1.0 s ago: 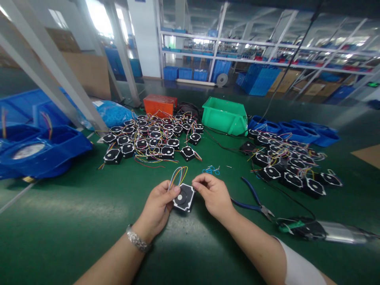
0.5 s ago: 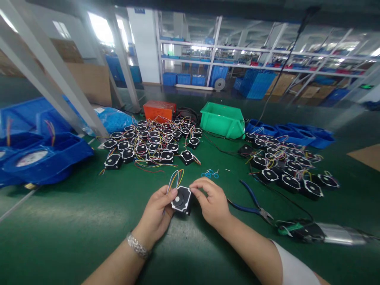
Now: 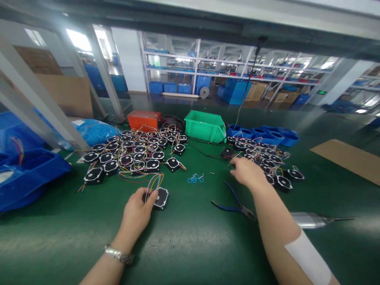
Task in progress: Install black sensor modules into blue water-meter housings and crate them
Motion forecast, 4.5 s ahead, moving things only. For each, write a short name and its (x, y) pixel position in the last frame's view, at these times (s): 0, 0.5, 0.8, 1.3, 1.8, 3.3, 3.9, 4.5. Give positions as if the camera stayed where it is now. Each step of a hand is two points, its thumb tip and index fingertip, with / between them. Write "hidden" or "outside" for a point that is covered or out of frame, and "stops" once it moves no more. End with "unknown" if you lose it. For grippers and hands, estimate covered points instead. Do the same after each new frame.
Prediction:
black sensor module with colored wires: (159, 197) (160, 183) (166, 175) stops
black sensor module with colored wires: (243, 174) (245, 174) (235, 164) (167, 213) (171, 212) (162, 213) (156, 209) (156, 204)
left hand: (156, 191)/(151, 195) (176, 211)/(173, 202) (176, 210)/(175, 198) (166, 203)/(171, 200) (170, 200)/(175, 201) (171, 202)/(173, 200) (167, 198)/(168, 202) (168, 207)/(163, 185)
right hand: (230, 170)/(230, 163) (244, 177)/(248, 168) (234, 166)/(239, 154) (201, 194)/(195, 180) (238, 179)/(240, 175) (212, 173)/(214, 172) (203, 175)/(200, 172) (204, 181)/(203, 183)

